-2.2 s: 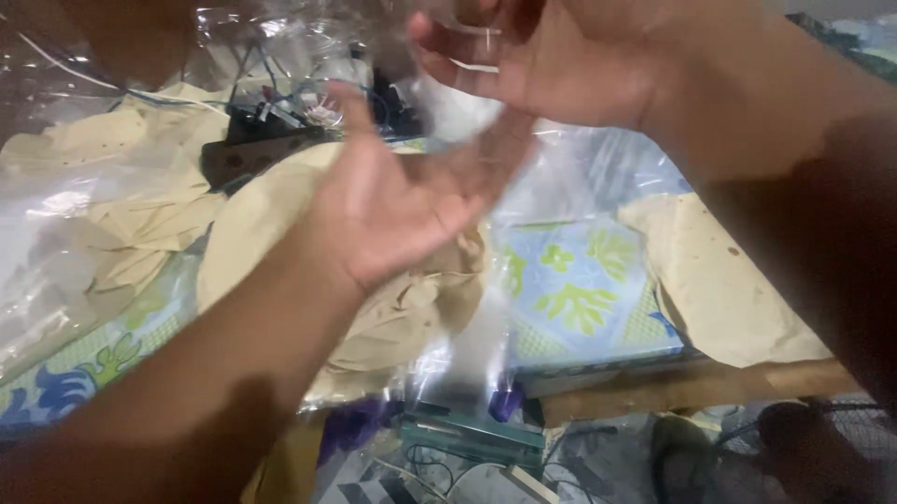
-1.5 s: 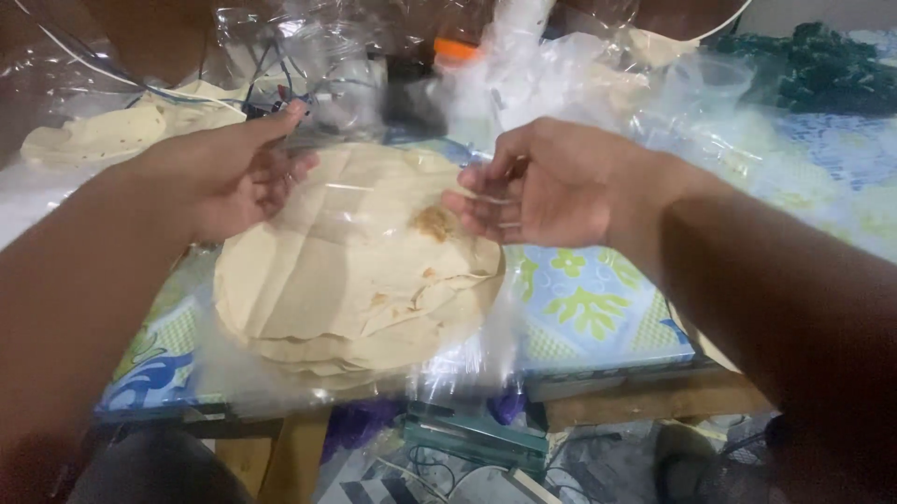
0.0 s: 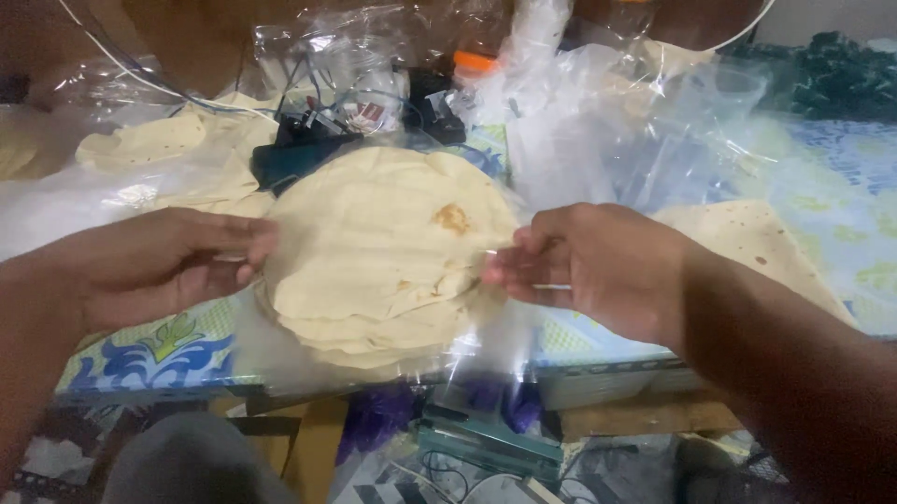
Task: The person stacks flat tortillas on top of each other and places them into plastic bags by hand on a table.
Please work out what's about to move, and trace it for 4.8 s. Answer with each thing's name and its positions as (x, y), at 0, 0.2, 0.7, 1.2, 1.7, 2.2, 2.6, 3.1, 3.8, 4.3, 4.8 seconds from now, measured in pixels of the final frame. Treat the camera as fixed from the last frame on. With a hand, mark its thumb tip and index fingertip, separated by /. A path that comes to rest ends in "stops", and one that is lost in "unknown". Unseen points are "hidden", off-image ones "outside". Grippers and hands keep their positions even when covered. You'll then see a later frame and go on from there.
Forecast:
clear plastic sheet: (381, 252) (376, 275) (391, 266) stops
single tortilla: (750, 255) (750, 255) (750, 255) (750, 255) (750, 255) (750, 255) (788, 270) (732, 295) (749, 291) (737, 252) (685, 338)
left hand: (258, 228)/(274, 245) (261, 261)/(265, 271) (273, 214)/(245, 230) (379, 205)/(331, 174) (355, 159)/(327, 182) (319, 116)/(324, 129) (684, 269)/(681, 274) (693, 259)/(690, 300) (660, 254)/(680, 276) (626, 234)/(687, 295) (607, 258)/(571, 250)
right hand: (522, 224)/(504, 248) (512, 263)/(492, 285) (500, 213)/(525, 209) (404, 217)/(426, 180) (474, 186)/(485, 205) (669, 334)/(704, 320) (708, 326)/(720, 321) (735, 256)/(705, 274) (759, 236)/(692, 259) (803, 170)/(773, 182) (727, 309)/(735, 329)

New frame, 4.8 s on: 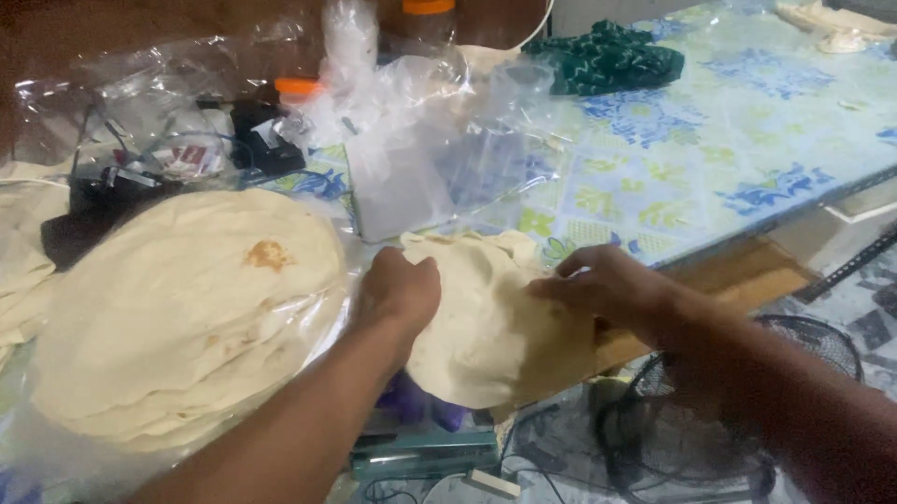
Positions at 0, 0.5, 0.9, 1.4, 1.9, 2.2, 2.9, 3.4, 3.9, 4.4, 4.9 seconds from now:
single tortilla: (493, 319) (456, 289) (474, 292) (481, 293) (480, 306) (487, 319) (502, 325) (468, 126) (172, 172) (130, 296) (153, 306)
left hand: (434, 259)/(404, 260) (520, 309)/(486, 253) (536, 349)/(507, 274) (528, 355)/(513, 269) (538, 342)/(539, 269) (554, 339)/(539, 272) (527, 289)/(497, 270) (379, 173)/(405, 225) (122, 225)/(183, 255) outside/(10, 373) (24, 365)/outside
right hand: (536, 278)/(550, 291) (543, 283)/(562, 270) (545, 272)/(563, 264) (574, 256)/(592, 277) (568, 315)/(577, 330) (591, 302)/(595, 329) (575, 247)/(556, 288) (493, 93)/(463, 73) outside (271, 212)/(273, 235) (303, 241)/(328, 257)

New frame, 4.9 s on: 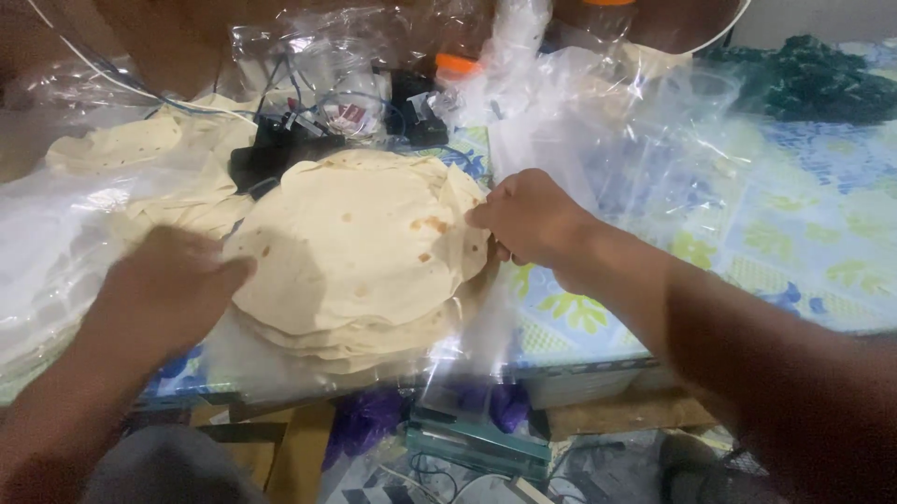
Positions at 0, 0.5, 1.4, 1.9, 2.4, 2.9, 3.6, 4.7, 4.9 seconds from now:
single tortilla: (359, 241) (374, 243) (369, 230) (369, 237) (379, 256) stops
clear plastic sheet: hidden hidden hidden hidden hidden (638, 177) (659, 195) (570, 214) (535, 201)
left hand: (241, 259)/(217, 257) (368, 174)/(369, 162) (376, 147)/(352, 159) (364, 147)/(350, 155) (343, 177)/(340, 175) (352, 193)/(333, 164) (545, 227)/(549, 228) (532, 119)/(557, 123) (533, 140)/(541, 153)
right hand: (467, 211)/(485, 232) (455, 203)/(486, 211) (465, 203)/(489, 184) (375, 189)/(390, 166) (357, 213)/(393, 162) (453, 198)/(464, 181) (698, 238)/(688, 242) (670, 110)/(546, 205) (608, 98)/(548, 151)

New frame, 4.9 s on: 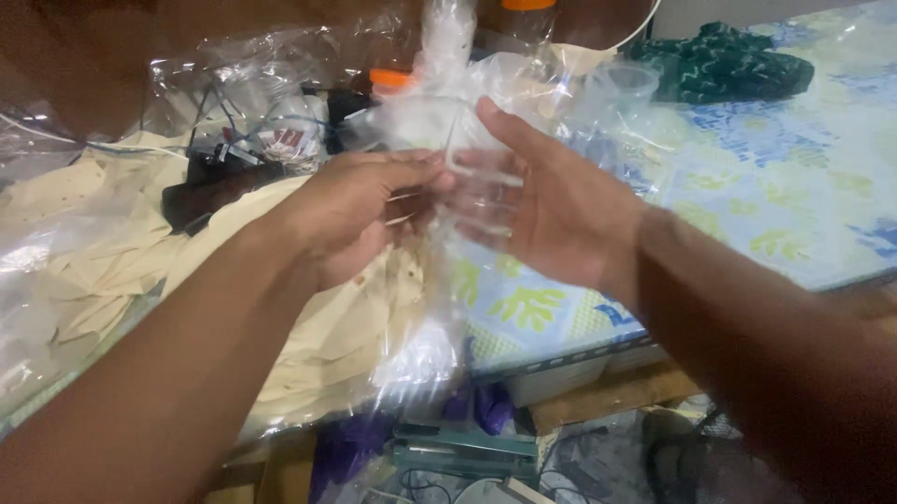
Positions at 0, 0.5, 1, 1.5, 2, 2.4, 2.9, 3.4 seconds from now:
clear plastic sheet: (442, 210) (367, 213) (334, 197) (304, 134) (309, 217) (297, 208) (307, 275) (298, 298)
left hand: (435, 154)/(447, 165) (251, 141)/(293, 169) (241, 190)/(259, 187) (176, 119)/(158, 76) (208, 192)/(202, 134) (196, 141)/(195, 123) (199, 288)/(211, 269) (147, 311)/(147, 357)
right hand: (485, 110)/(456, 163) (441, 115)/(435, 122) (395, 89)/(390, 116) (431, 99)/(404, 73) (423, 202)/(410, 207) (428, 207)/(406, 231) (419, 244)/(403, 286) (412, 289)/(409, 323)

